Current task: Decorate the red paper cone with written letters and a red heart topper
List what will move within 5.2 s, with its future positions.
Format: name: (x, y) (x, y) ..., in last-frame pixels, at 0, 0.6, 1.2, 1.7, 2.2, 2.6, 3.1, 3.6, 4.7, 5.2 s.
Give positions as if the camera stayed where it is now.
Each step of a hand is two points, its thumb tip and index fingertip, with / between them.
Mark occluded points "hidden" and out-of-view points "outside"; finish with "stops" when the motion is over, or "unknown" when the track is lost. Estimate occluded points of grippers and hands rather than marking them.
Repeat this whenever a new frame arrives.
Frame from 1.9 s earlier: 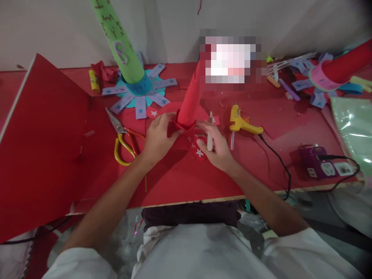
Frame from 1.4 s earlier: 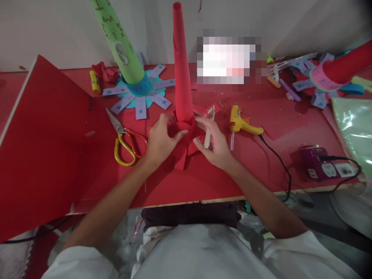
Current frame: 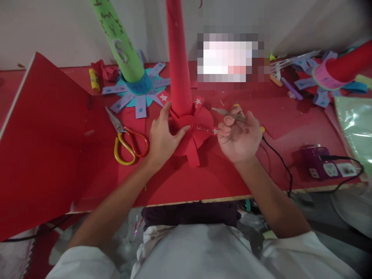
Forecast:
red paper cone with star-decorated tabbed base: (181, 91) (179, 99) (177, 99) (180, 98) (189, 96) (182, 97) stops
white marker pen: (230, 115) (226, 125) (215, 133) (203, 142) (210, 144) (211, 145) (208, 136) (202, 134) stops
left hand: (187, 126)/(172, 101) (187, 131)/(177, 110) (184, 133)/(172, 107) (183, 130)/(175, 105) (184, 130)/(179, 107) (181, 128)/(175, 107) (180, 135)/(178, 112) (179, 135)/(179, 116) stops
right hand: (249, 112)/(226, 114) (226, 120)/(217, 128) (209, 131)/(200, 132) (195, 146)/(188, 145) (200, 149)/(190, 146) (201, 149)/(192, 144) (200, 135)/(193, 132) (190, 136)/(195, 138) stops

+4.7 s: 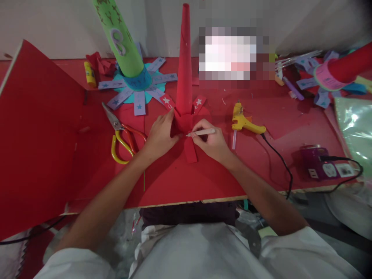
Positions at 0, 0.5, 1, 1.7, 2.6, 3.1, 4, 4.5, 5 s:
white marker pen: (201, 133) (202, 134) (204, 131) (205, 137) (203, 138) (203, 138) (204, 140) (202, 141) (208, 136)
right hand: (191, 134)/(195, 135) (193, 135)/(196, 137) (194, 134)/(198, 135) (193, 139)/(197, 140) (192, 140)/(197, 142) (192, 140)/(197, 142) (192, 143)/(198, 144) (190, 144)/(196, 145) (195, 137)/(200, 140)

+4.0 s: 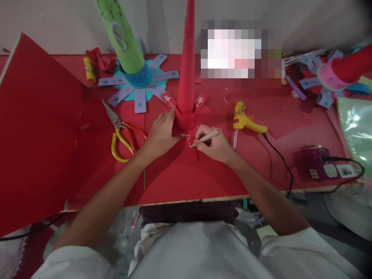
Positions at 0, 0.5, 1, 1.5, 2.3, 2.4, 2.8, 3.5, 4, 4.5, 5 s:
white marker pen: (205, 139) (203, 139) (209, 135) (206, 137) (212, 144) (211, 145) (207, 147) (207, 147) (207, 147) (207, 147) (210, 148)
left hand: (182, 134)/(180, 111) (182, 135)/(181, 110) (181, 131)/(179, 109) (178, 126)/(174, 105) (182, 140)/(182, 137) (182, 141)/(182, 137) (184, 143)/(182, 137) stops
right hand: (193, 142)/(199, 143) (191, 143)/(197, 144) (196, 136)/(201, 139) (193, 137)/(199, 141) (200, 146)/(201, 148) (199, 147)/(200, 148) (196, 149)/(198, 149) (197, 149)/(199, 151) stops

